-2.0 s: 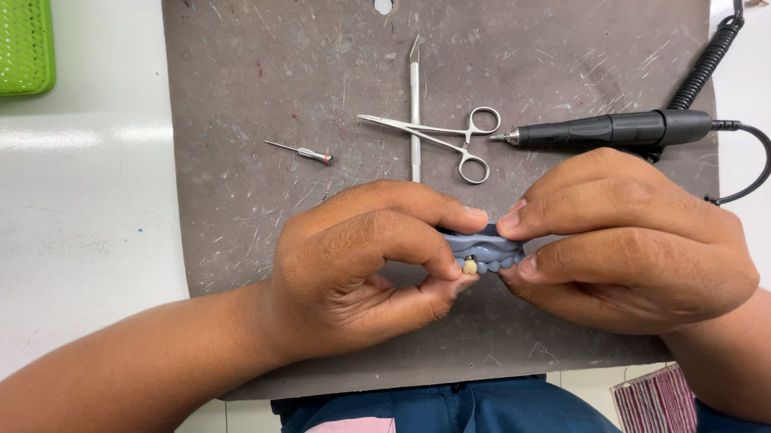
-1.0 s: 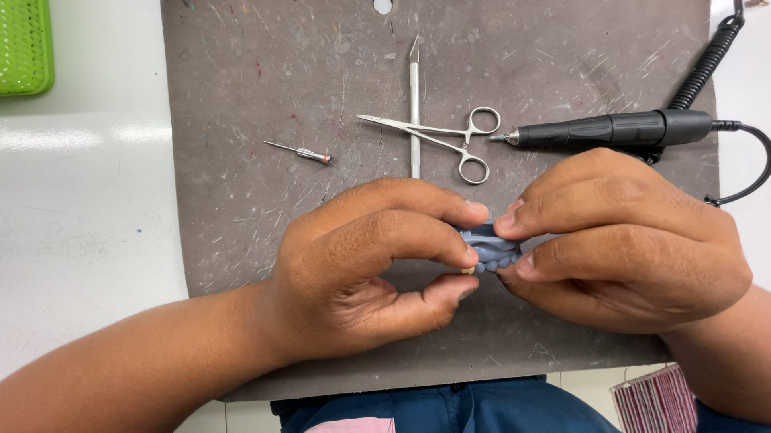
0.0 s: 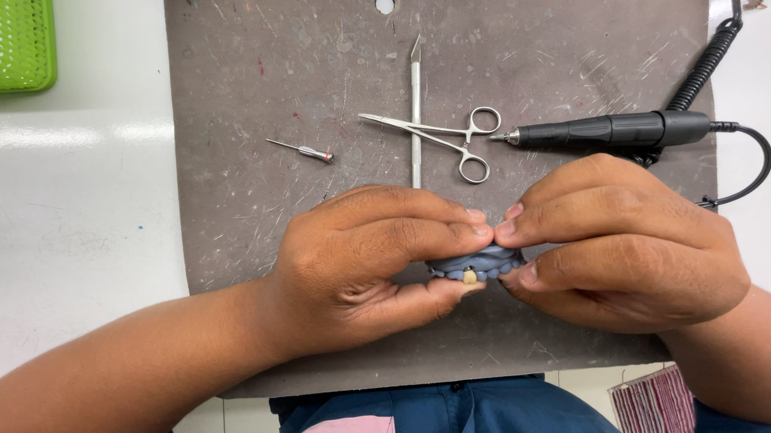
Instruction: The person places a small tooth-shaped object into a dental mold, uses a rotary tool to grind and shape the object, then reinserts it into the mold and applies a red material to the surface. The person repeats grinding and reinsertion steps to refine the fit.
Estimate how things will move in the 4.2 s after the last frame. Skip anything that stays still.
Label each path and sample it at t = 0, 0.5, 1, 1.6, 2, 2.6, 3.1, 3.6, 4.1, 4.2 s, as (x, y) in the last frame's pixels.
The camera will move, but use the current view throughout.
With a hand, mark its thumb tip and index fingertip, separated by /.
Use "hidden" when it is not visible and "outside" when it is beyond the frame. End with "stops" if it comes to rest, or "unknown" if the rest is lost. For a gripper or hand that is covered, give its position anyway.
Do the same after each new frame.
blue-gray dental model: (477, 261) (475, 261) (470, 224) (445, 197) (428, 220) (423, 225) (419, 235) (416, 247) (413, 261) (413, 261)
small ivory tooth crown: (470, 277) (473, 279) (371, 281) (272, 282) (268, 280) (307, 274) (348, 268) (310, 148) (374, 202) (389, 213)
red and blue articulating paper strip: hidden hidden hidden (347, 241) (347, 241) (347, 241) (379, 242) (415, 244) (456, 246) (480, 226)
left hand: (470, 287)/(478, 241) (475, 290)/(479, 233) (461, 252)/(463, 201) (335, 207)/(322, 179) (254, 280)/(262, 245) (301, 265)/(305, 251) (337, 271)/(343, 251) (315, 148)/(309, 133) (380, 207)/(367, 186) (397, 215)/(378, 202)
right hand: (501, 285)/(532, 260) (501, 283)/(533, 254) (504, 228)/(508, 201) (469, 206)/(468, 173) (450, 229)/(451, 198) (454, 237)/(447, 197) (439, 247)/(434, 218) (363, 259)/(366, 246) (483, 257)/(479, 251) (507, 240)/(506, 234)

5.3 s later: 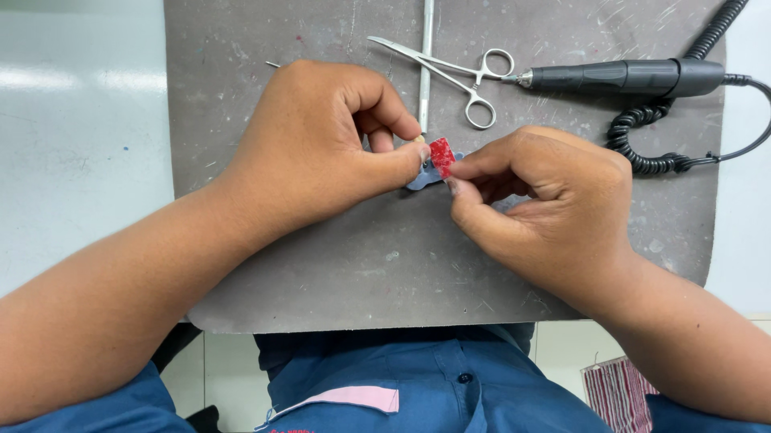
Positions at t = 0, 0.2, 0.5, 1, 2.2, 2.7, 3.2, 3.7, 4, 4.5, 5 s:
small ivory tooth crown: (420, 141) (420, 146) (422, 156) (426, 156) hidden hidden hidden hidden hidden (425, 161) (425, 162)
left hand: (420, 156)/(404, 145) (425, 158)/(406, 148) (428, 162)/(409, 156) (432, 166)/(419, 156) (428, 158)/(413, 155) (423, 159)/(412, 159) (428, 159)/(412, 159) (426, 173)/(413, 163) (426, 173)/(409, 168) (422, 189)/(408, 160) (425, 177)/(407, 157)
right hand: (458, 182)/(469, 171) (456, 180)/(466, 174) (458, 180)/(469, 173) (450, 178)/(461, 172) (453, 178)/(457, 170) (454, 180)/(461, 170) (453, 178)/(461, 169) (453, 177)/(461, 169) (453, 176)/(461, 168) (453, 179)/(462, 161) (456, 165)/(461, 152)

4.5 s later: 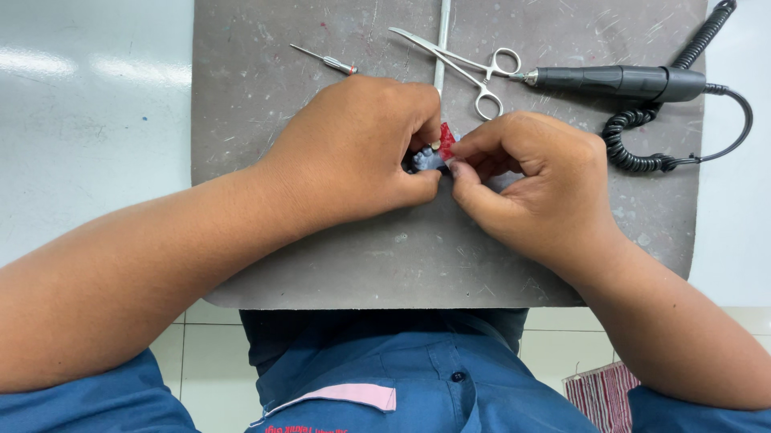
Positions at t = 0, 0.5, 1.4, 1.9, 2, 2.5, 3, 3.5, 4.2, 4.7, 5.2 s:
blue-gray dental model: (434, 158) (433, 155) (448, 161) (448, 161) (448, 161) (448, 161) (448, 161) (448, 161) (448, 160) (452, 160) (453, 154)
small ivory tooth crown: (435, 146) (435, 146) (433, 125) hidden hidden hidden hidden hidden (429, 156) hidden hidden
red and blue articulating paper strip: (447, 141) (447, 141) (467, 131) (451, 146) (449, 146) (450, 149) (446, 153) stops
left hand: (429, 175)/(417, 147) (433, 163)/(416, 143) (425, 126)/(415, 129) (434, 155)/(409, 148) (434, 156)/(408, 150) (427, 149)/(410, 144) (428, 148)/(407, 145) (427, 152)/(410, 147) (430, 170)/(412, 151) (430, 162)/(411, 157) (429, 169)/(409, 161)
right hand: (459, 167)/(468, 150) (462, 154)/(467, 142) (481, 146)/(498, 129) (467, 163)/(480, 154) (467, 165)/(477, 155) (472, 172)/(478, 161) (465, 178)/(473, 168) (459, 176)/(469, 170) stops

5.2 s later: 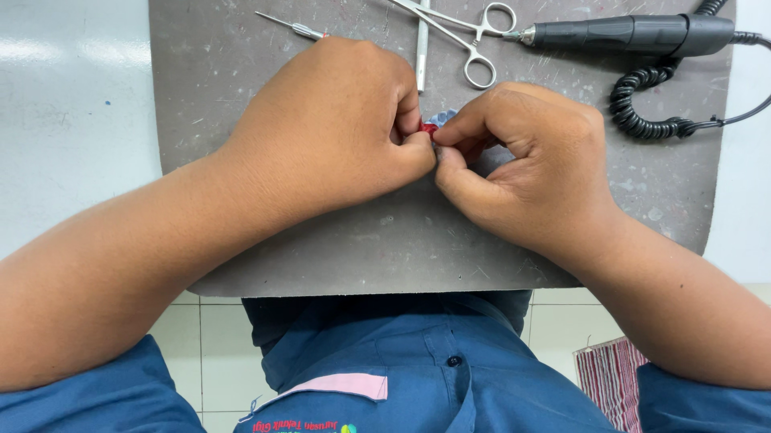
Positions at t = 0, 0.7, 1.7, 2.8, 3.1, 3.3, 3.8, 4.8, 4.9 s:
blue-gray dental model: (437, 125) (424, 132) (447, 123) (436, 144) (437, 144) (438, 146) (457, 133) (486, 121) (491, 126)
small ivory tooth crown: hidden (422, 122) hidden (426, 130) (424, 130) (424, 134) (442, 136) (485, 141) (487, 147)
red and blue articulating paper strip: (429, 129) (434, 118) (437, 125) (508, 73) (507, 72) (501, 76) (461, 79) (385, 132) (385, 132)
left hand: (415, 142)/(394, 135) (420, 152)/(398, 122) (416, 118)/(400, 117) (421, 162)/(421, 114) (421, 167)/(419, 126) (421, 167)/(415, 132) (452, 104)/(435, 35) (444, 175)/(463, 101) (468, 169)/(480, 108)
right hand: (447, 150)/(453, 140) (451, 150)/(457, 131) (447, 138)/(471, 126) (517, 85)/(548, 63) (517, 88)/(549, 66) (511, 88)/(543, 64) (481, 108)/(524, 80) (498, 119)/(548, 117) (498, 129)/(549, 115)

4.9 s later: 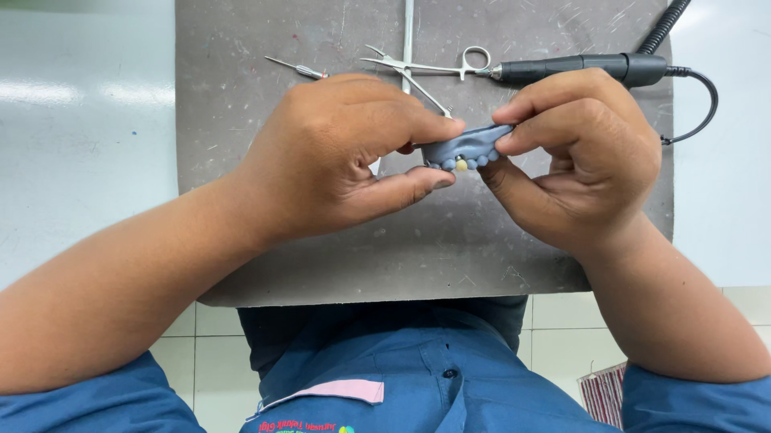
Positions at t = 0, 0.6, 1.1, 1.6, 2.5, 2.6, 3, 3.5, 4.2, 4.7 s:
blue-gray dental model: (464, 147) (473, 176) (467, 135) (440, 157) (429, 167) stops
small ivory tooth crown: (461, 165) (471, 191) (459, 130) (428, 149) (470, 137) (473, 136) (480, 133) (507, 144) (442, 146) (434, 147)
red and blue articulating paper strip: (375, 166) (375, 166) (375, 166) (375, 166) (375, 166) (375, 166) (370, 155) (388, 138) (418, 150) (426, 142)
left hand: (445, 183)/(451, 132) (449, 208)/(456, 166) (449, 166)/(438, 144) (422, 183)/(415, 146) (417, 187)/(411, 144) (391, 170)/(396, 122) (363, 182)/(364, 143) (364, 157)/(351, 143) (394, 112)/(408, 121) (401, 106)/(409, 119)
right hand: (471, 151)/(512, 137) (465, 190)/(494, 143) (459, 161)/(481, 110) (448, 168)/(444, 143) (478, 137)/(472, 130) (483, 139)/(477, 133) (495, 136)/(491, 135) (522, 148)/(511, 146) (448, 153)/(453, 139) (439, 155)/(442, 143)

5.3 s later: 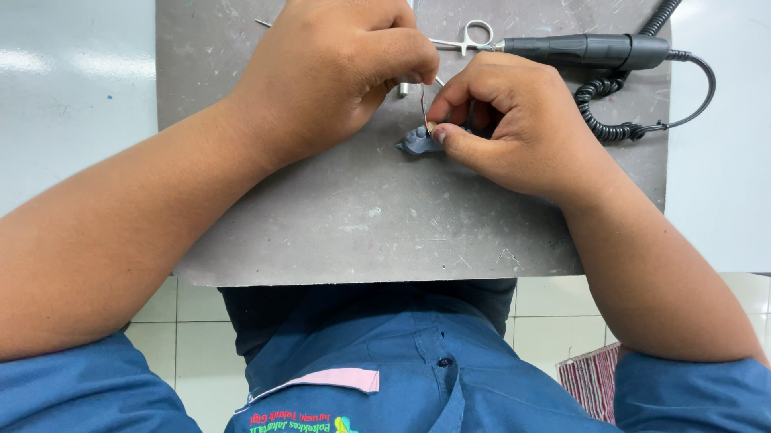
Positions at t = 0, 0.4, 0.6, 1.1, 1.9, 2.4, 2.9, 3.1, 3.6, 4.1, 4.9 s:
blue-gray dental model: (423, 142) (423, 142) (423, 142) (423, 142) (423, 142) (423, 142) (423, 142) (423, 142) (435, 131) (480, 156) (509, 152)
red and blue articulating paper strip: (424, 111) (430, 112) (429, 113) (431, 117) (434, 122) (430, 119) (431, 119) (432, 122) (443, 128) (467, 203) (480, 184)
left hand: (395, 70)/(408, 80) (402, 71)/(414, 84) (404, 70)/(416, 84) (415, 83)/(421, 89) (421, 89)/(426, 95) (415, 86)/(421, 95) (413, 86)/(423, 95) (414, 101)/(418, 84) (423, 149)/(409, 130) (439, 162)/(412, 179) (449, 188)/(485, 148)
right hand: (437, 134)/(439, 120) (440, 132)/(443, 117) (440, 133)/(446, 119) (442, 129)/(449, 117) (449, 121)/(451, 118) (446, 125)/(446, 118) (445, 132)/(450, 123) (443, 134)/(450, 124) (455, 137)/(460, 126) (470, 200)/(491, 155) (484, 180)/(548, 119)

